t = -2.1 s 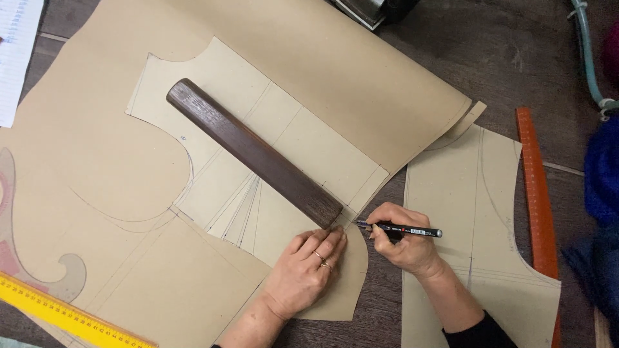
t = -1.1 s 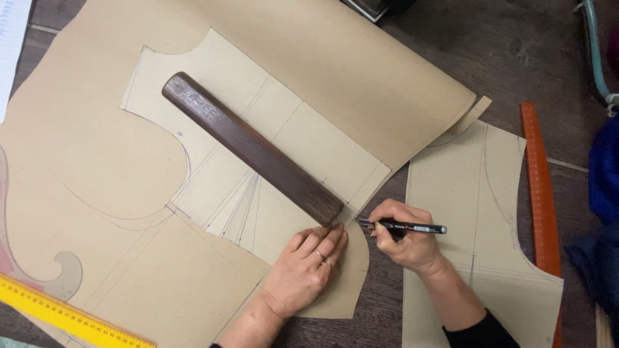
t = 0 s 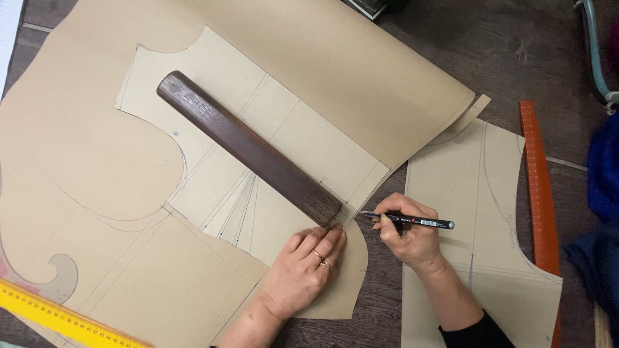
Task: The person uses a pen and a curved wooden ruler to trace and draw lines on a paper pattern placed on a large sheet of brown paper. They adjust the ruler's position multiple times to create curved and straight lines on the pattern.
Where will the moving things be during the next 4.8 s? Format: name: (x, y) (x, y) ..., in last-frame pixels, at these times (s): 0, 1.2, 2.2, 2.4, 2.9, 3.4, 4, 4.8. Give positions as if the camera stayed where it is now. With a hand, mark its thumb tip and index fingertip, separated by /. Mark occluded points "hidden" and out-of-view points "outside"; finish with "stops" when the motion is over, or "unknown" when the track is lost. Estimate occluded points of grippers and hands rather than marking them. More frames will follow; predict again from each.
black pen: (408, 219) (395, 231) (395, 231) (396, 231) (390, 199) (383, 201) stops
right hand: (383, 216)/(378, 215) (373, 231)/(365, 230) (371, 230)/(365, 229) (372, 231)/(366, 231) (370, 202)/(366, 202) (368, 205)/(364, 202) (361, 203)/(362, 203) (360, 202)/(359, 205)

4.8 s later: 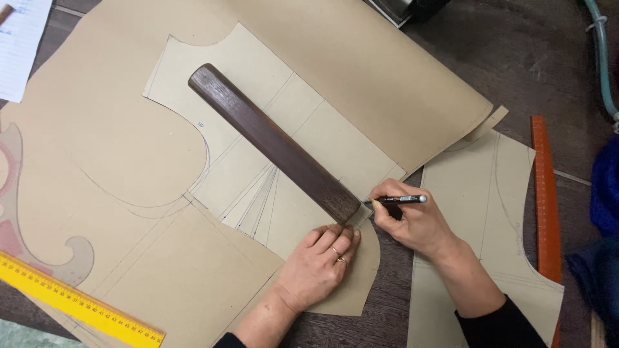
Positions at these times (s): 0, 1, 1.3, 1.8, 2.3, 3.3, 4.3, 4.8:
black pen: (396, 200) (395, 210) (392, 211) (392, 209) (391, 215) (390, 220) (389, 222) (385, 219)
right hand: (376, 200)/(376, 203) (373, 211)/(371, 212) (372, 209)/(369, 210) (370, 209)/(370, 209) (369, 212)/(367, 214) (366, 220)/(363, 218) stops

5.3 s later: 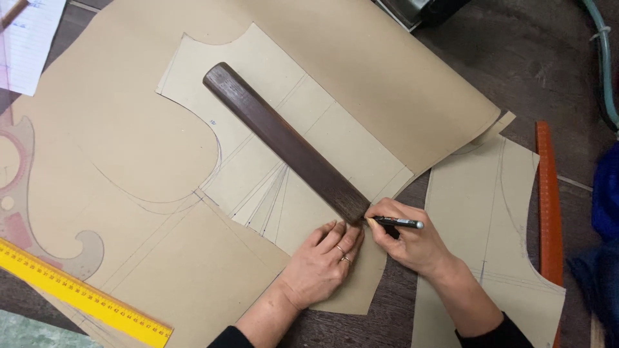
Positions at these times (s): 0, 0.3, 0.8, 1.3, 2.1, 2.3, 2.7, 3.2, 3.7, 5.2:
black pen: (393, 221) (394, 223) (359, 187) (329, 174) (398, 158) (419, 210) (377, 199) (373, 198) (368, 194) (384, 173)
dark wooden bar: (286, 143) (286, 143) (286, 143) (283, 141) (337, 120) (346, 121) stops
left hand: (352, 254)/(363, 235) (352, 252)/(362, 230) (347, 246)/(355, 239) (345, 241)/(302, 180) (331, 218)/(307, 181) (331, 219)/(317, 183) (331, 212)/(322, 189) (330, 217)/(323, 190) (330, 217)/(323, 190) (324, 213)/(342, 183)
right hand: (370, 219)/(369, 220) (372, 220)/(370, 221) (328, 194)/(339, 162) (306, 186)/(318, 150) (372, 160)/(379, 128) (392, 190)/(386, 162) (356, 199)/(351, 195) (350, 199)/(347, 194) (347, 195)/(341, 193) (373, 179)/(364, 173)

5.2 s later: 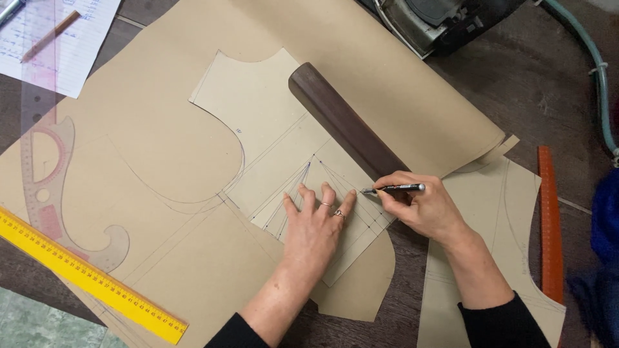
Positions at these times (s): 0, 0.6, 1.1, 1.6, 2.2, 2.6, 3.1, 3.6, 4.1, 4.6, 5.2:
black pen: (393, 189) (392, 189) (401, 169) (347, 149) (341, 152) (343, 151) (344, 151) (344, 151) (338, 145) stops
left hand: (334, 223)/(351, 196) (334, 223)/(350, 197) (337, 222)/(350, 196) (339, 219)/(339, 187) stops
right hand: (382, 193)/(374, 188) (382, 193)/(373, 188) (378, 172)/(374, 164) (337, 154)/(331, 151) (332, 157)/(327, 155) (333, 156)/(328, 152) (333, 156)/(328, 151) (333, 154)/(328, 151) (326, 147)/(321, 145) stops

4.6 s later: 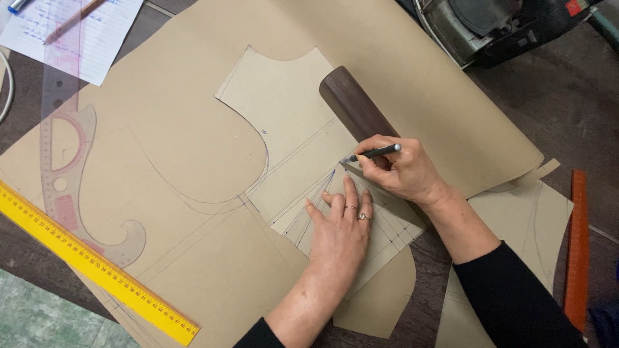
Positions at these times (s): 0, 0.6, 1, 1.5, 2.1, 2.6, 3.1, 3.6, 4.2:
black pen: (371, 154) (372, 153) (371, 154) (384, 146) (419, 160) (414, 156) stops
left hand: (357, 226)/(367, 196) (358, 226)/(366, 196) (360, 228)/(364, 195) (359, 229)/(344, 191) (343, 226)/(344, 192) (338, 238)/(347, 191) (338, 229)/(349, 189) (341, 227)/(349, 190) (338, 235)/(349, 190)
right hand: (358, 156)/(354, 152) (360, 156)/(354, 153) (360, 155)/(355, 152) (372, 147)/(366, 148) (396, 174)/(399, 147) (389, 171)/(399, 143) stops

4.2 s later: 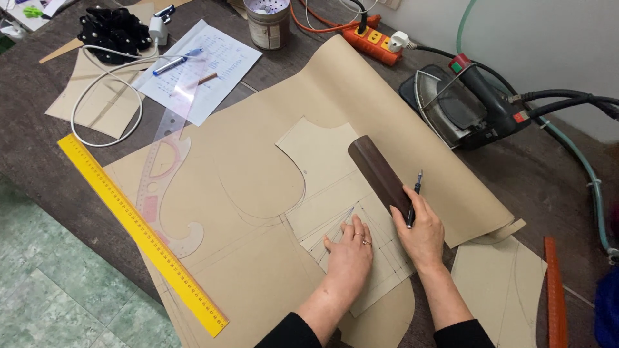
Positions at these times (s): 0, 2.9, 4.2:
black pen: (414, 199) outside (369, 239)
left hand: (352, 262)/(364, 225) (365, 275)/(357, 233) (221, 219)/(196, 196)
right hand: (395, 208)/(405, 188) outside (358, 250)/(353, 242)

